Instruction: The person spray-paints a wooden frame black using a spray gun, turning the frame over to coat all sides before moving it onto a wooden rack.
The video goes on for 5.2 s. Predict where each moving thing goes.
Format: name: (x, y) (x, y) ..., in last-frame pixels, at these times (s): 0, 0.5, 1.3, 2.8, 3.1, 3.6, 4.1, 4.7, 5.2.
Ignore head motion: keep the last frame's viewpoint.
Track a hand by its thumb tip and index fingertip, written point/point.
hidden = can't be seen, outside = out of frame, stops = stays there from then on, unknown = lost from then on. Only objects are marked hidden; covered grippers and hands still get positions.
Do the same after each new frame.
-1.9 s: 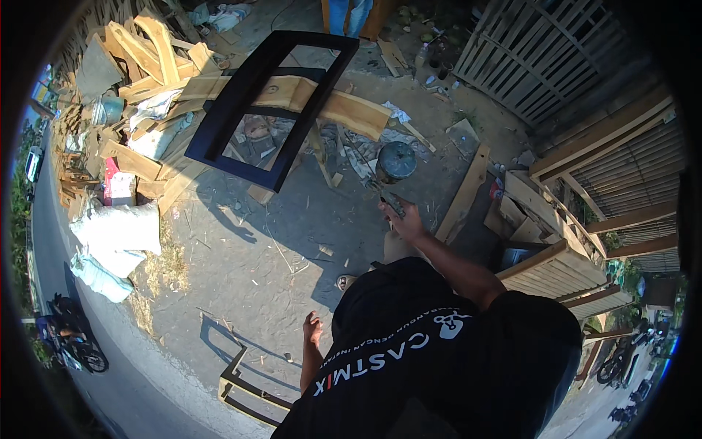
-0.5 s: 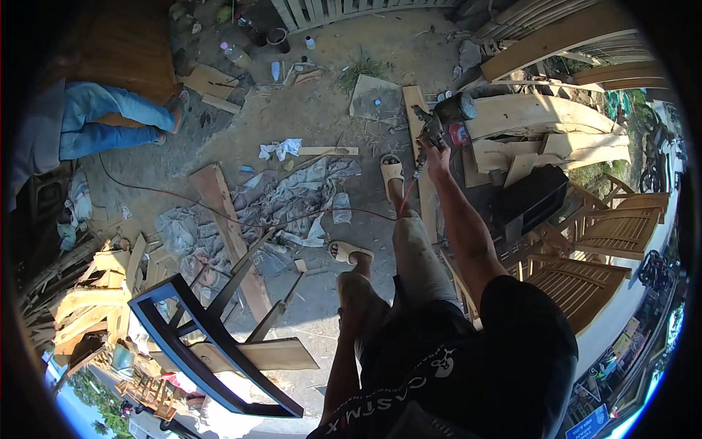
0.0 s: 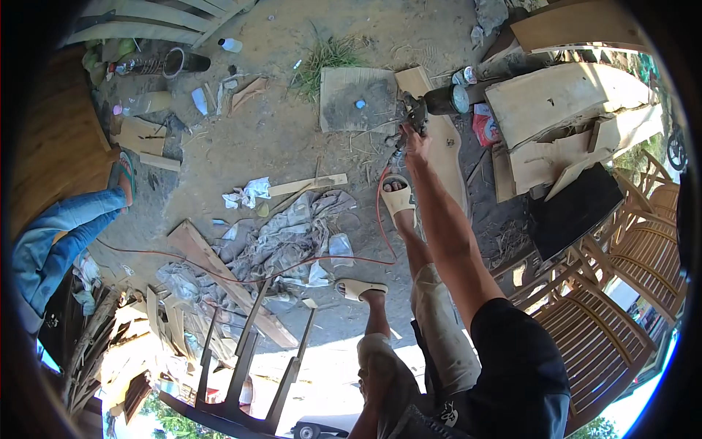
spray gun with paint cup and hose: (432, 105) (410, 83) (398, 79) hidden hidden hidden hidden hidden hidden
glossy dark painted wooden frame: (225, 418) (225, 418) (225, 418) (225, 418) (225, 418) (252, 413) (254, 414) (290, 436) outside
left hand: (395, 369)/(365, 355) (400, 375)/(373, 360) (410, 374)/(384, 359) outside outside/(315, 436) outside/(301, 425) outside/(301, 428) outside outside
right hand: (406, 122)/(405, 120) (385, 104)/(387, 102) (375, 104)/(382, 97) (144, 393)/(148, 381) (145, 378)/(143, 356) (143, 374)/(156, 358) (147, 384)/(156, 361) (171, 429)/(176, 410) outside

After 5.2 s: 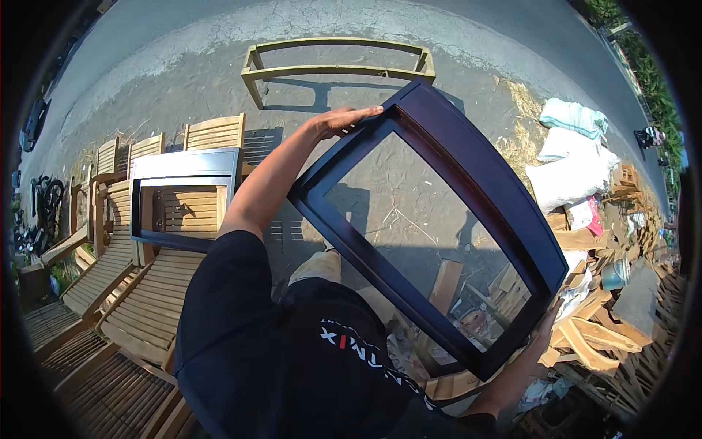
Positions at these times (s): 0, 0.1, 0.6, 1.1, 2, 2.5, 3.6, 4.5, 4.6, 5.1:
glossy dark painted wooden frame: (430, 225) (422, 204) (364, 98) (317, 68) (291, 79) (296, 80) (269, 79) stops
left hand: (380, 110)/(374, 115) (353, 90)/(348, 102) (245, 97)/(246, 114) (229, 111)/(247, 115) (247, 134)/(264, 135) (252, 138)/(271, 139) (327, 194)/(324, 202) (342, 331)/(343, 324) (341, 340)/(340, 335) (301, 388)/(302, 387)
right hand: (563, 299)/(541, 295) (565, 262)/(544, 264) (472, 46)/(462, 69) outside/(372, 15) (284, 14)/(294, 25) (284, 14)/(294, 24) (365, 74)/(375, 75) (262, 263)/(265, 255) (256, 295)/(259, 287) (229, 337)/(230, 328)

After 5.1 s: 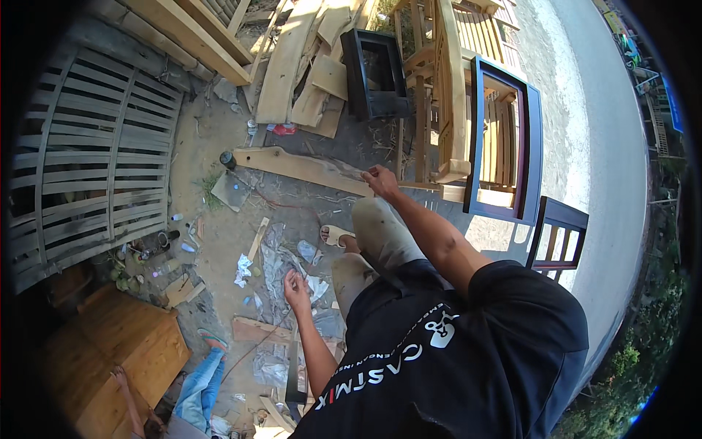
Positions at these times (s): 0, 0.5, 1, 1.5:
matte black wooden frame: (377, 75) (359, 61) (361, 63) (343, 42)
left hand: (298, 276)/(293, 272) (303, 290)/(302, 289) (295, 259)/(295, 262) (306, 270)/(304, 269)
right hand: (361, 177)/(366, 175) (352, 92)/(372, 89) (355, 79)/(373, 85) (339, 66)/(359, 68)

